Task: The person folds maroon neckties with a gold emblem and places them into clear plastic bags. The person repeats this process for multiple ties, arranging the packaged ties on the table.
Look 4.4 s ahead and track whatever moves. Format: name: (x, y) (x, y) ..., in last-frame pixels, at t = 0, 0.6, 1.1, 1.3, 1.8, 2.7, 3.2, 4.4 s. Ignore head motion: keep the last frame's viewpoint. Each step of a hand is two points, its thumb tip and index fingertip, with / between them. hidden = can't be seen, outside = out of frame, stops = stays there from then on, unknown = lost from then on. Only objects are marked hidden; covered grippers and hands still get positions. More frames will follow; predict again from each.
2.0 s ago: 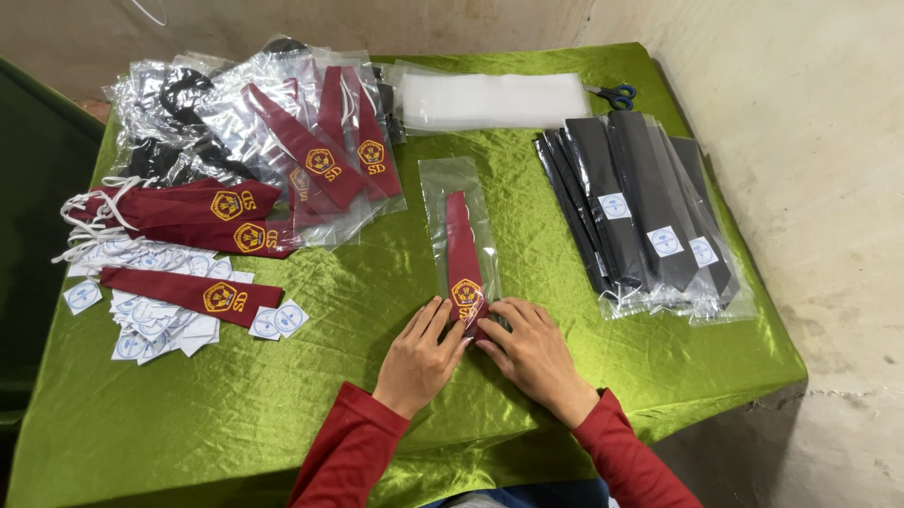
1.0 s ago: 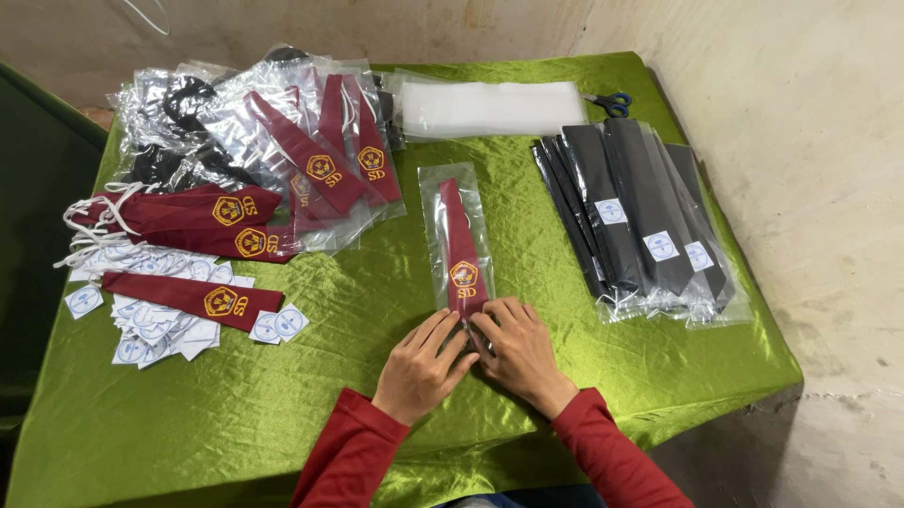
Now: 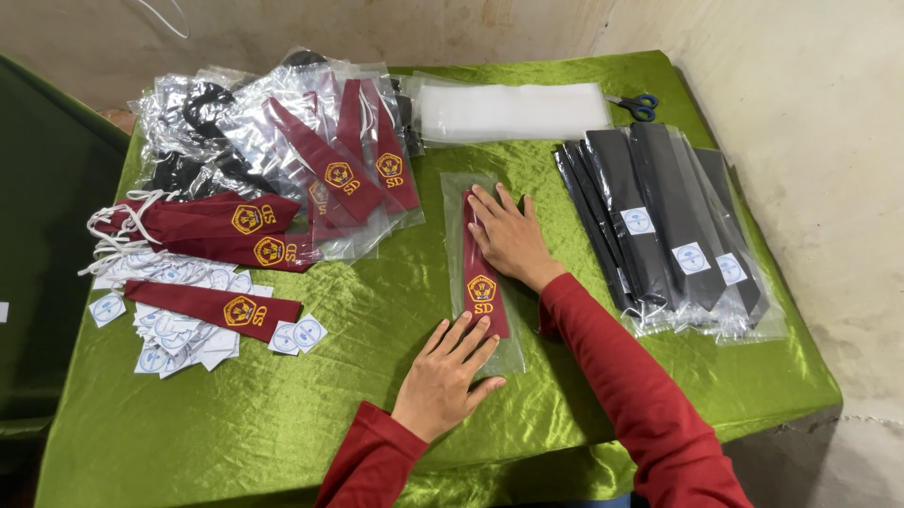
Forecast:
maroon necktie in clear plastic bag: (479, 268) (472, 270) (471, 266) (470, 264) (473, 260) (473, 260) (366, 173) (317, 142)
left hand: (503, 381)/(496, 337) (456, 282)/(435, 251) (468, 256)/(444, 233) (471, 258)/(444, 233) (474, 259)/(447, 234) (474, 264)/(427, 223) (347, 166)/(297, 156) (408, 247)/(366, 220)
right hand: (469, 226)/(470, 195) (483, 244)/(491, 217) (470, 349)/(468, 272) (472, 343)/(468, 274) (474, 319)/(472, 296) (476, 303)/(481, 279) (485, 287)/(488, 269) (506, 264)/(508, 262)

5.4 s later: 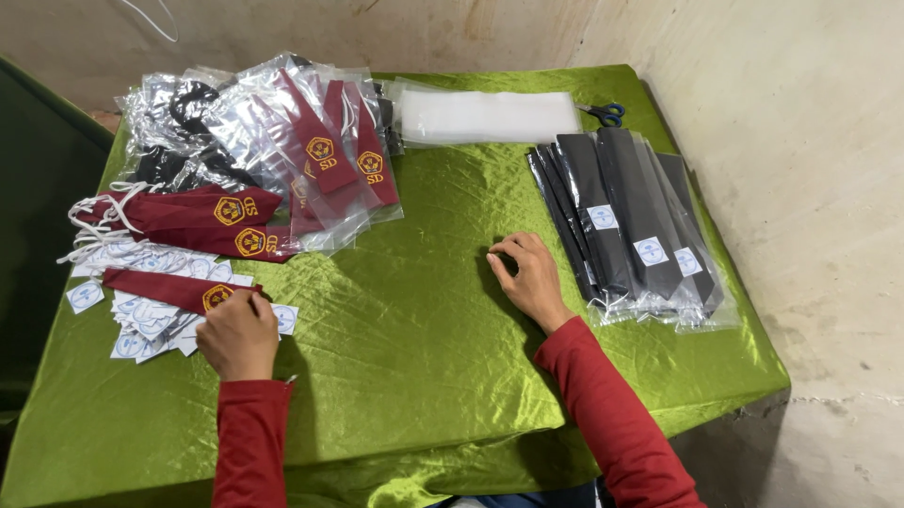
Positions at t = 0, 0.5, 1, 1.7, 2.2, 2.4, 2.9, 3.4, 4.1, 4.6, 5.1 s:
maroon necktie with gold emblem and white cord: (184, 292) (235, 242) (454, 270) (409, 274) (407, 276) (406, 275) (403, 276) (396, 279) (445, 243) (433, 235) (451, 236)
left hand: (257, 302)/(255, 307) (307, 237)/(314, 236) (443, 258)/(446, 250) (457, 232)/(466, 225) (458, 246)/(472, 239) (458, 245)/(471, 238) (459, 244)/(471, 243) (465, 250)/(445, 264) (462, 239)/(449, 219) (429, 222)/(445, 211) (438, 229)/(449, 222)
right hand: (491, 257)/(493, 253) (485, 257)/(479, 255) (494, 255)/(496, 235) (465, 273)/(460, 234) (463, 282)/(455, 243) (463, 282)/(453, 245) (457, 272)/(449, 235) (469, 263)/(483, 267) (474, 239)/(488, 243) (510, 211)/(481, 206) (490, 219)/(495, 233)

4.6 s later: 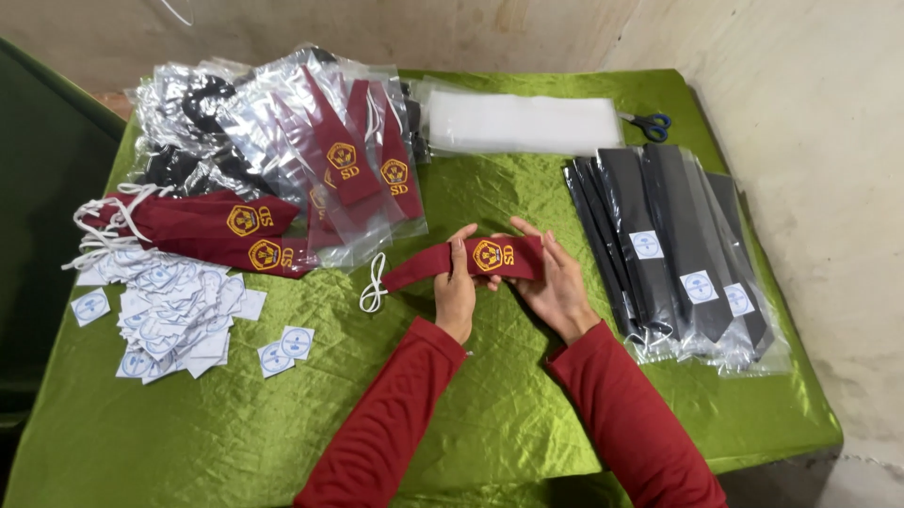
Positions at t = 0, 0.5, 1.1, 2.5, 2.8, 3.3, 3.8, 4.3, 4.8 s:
maroon necktie with gold emblem and white cord: (466, 258) (483, 259) (483, 249) (501, 252) (489, 263) (492, 273) (510, 267) (509, 266) (528, 263)
left hand: (458, 239)/(474, 226) (467, 246)/(478, 237) (464, 247)/(459, 241) (459, 252)/(455, 237) (431, 245)/(442, 241) (475, 262)/(479, 254) (434, 242)/(443, 234) (409, 247)/(351, 232) (520, 291)/(514, 283)
right hand: (546, 233)/(514, 223) (523, 238)/(526, 253) (485, 289)/(497, 230) (536, 226)/(515, 239) (514, 250)/(510, 251) (492, 269)/(498, 266) (520, 247)/(511, 257) (531, 245)/(504, 284) (555, 244)/(525, 283)

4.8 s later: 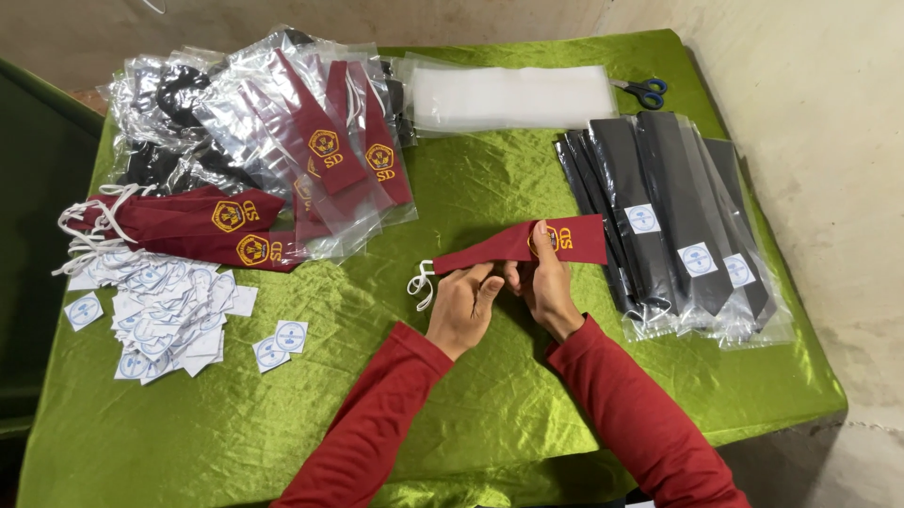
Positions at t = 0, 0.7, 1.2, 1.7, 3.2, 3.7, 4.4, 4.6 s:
maroon necktie with gold emblem and white cord: (516, 244) (453, 253) (474, 246) (454, 283) (427, 282) (457, 245) (466, 243) (458, 242)
left hand: (507, 275)/(502, 265) (445, 247)/(452, 221) (404, 239)/(424, 228) (402, 242)/(411, 226) (366, 228)/(400, 216) (391, 226)/(421, 214) (457, 244)/(456, 223) (452, 240)/(445, 218)
right hand: (544, 223)/(513, 265) (507, 227)/(491, 243) (531, 223)/(548, 196) (463, 294)/(479, 311) (447, 303)/(453, 299) (511, 232)/(513, 238) (552, 207)/(521, 209) (562, 219)/(496, 211)

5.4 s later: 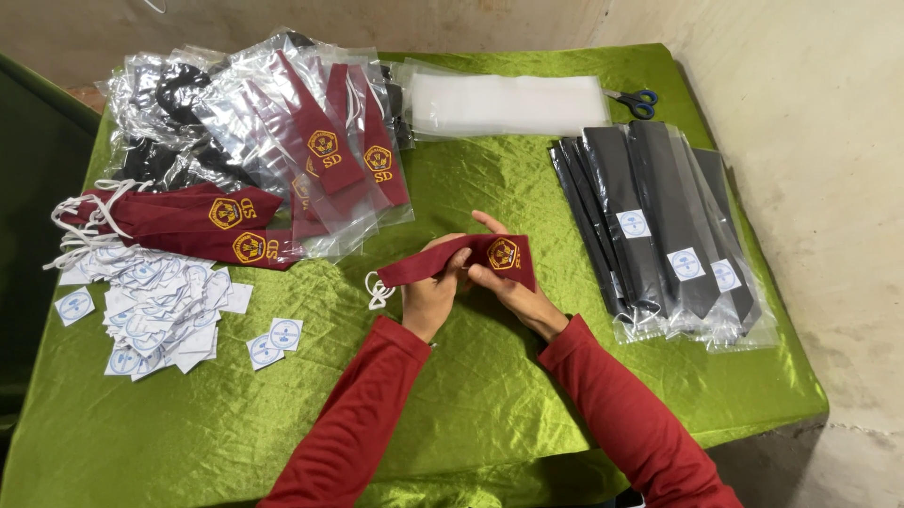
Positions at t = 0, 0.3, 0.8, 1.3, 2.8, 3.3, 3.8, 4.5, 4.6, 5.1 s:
maroon necktie with gold emblem and white cord: (460, 253) (474, 241) (472, 235) (489, 226) (461, 233) (460, 244) (480, 268) (468, 238) (482, 234) (483, 222)
left hand: (469, 249)/(466, 236) (427, 237)/(448, 243) (377, 232)/(417, 228) (356, 230)/(392, 224) (479, 241)/(457, 204) (471, 247)/(453, 261) (509, 296)/(483, 231) (381, 235)/(406, 220) (369, 237)/(399, 222) (316, 213)/(345, 228)
right hand: (465, 269)/(477, 211) (526, 222)/(487, 242) (534, 216)/(504, 233) (551, 208)/(537, 217) (500, 224)/(513, 232) (494, 239)/(491, 242) (491, 235)/(473, 254) (544, 209)/(522, 232) (558, 204)/(537, 225) (558, 212)/(558, 214)

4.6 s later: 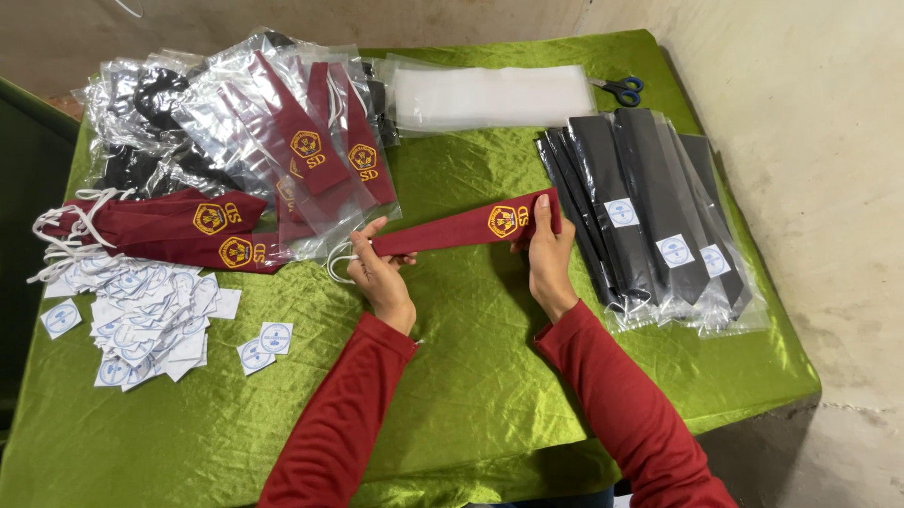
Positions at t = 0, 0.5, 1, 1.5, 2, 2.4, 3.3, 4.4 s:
maroon necktie with gold emblem and white cord: (468, 229) (469, 216) (477, 250) (478, 256) (476, 250) (474, 248) (475, 264) (452, 283)
left hand: (354, 235)/(384, 219) (299, 214)/(329, 228) (284, 216)/(274, 216) (453, 269)/(430, 264) (453, 264)/(464, 232) (447, 254)/(412, 218) (412, 248)/(411, 246) (455, 250)/(454, 216)
right hand: (542, 195)/(522, 216) (543, 203)/(543, 205) (567, 212)/(546, 219) (501, 242)/(516, 231) (491, 231)/(483, 205) (512, 224)/(505, 201) (493, 257)/(506, 251) (454, 256)/(462, 248)

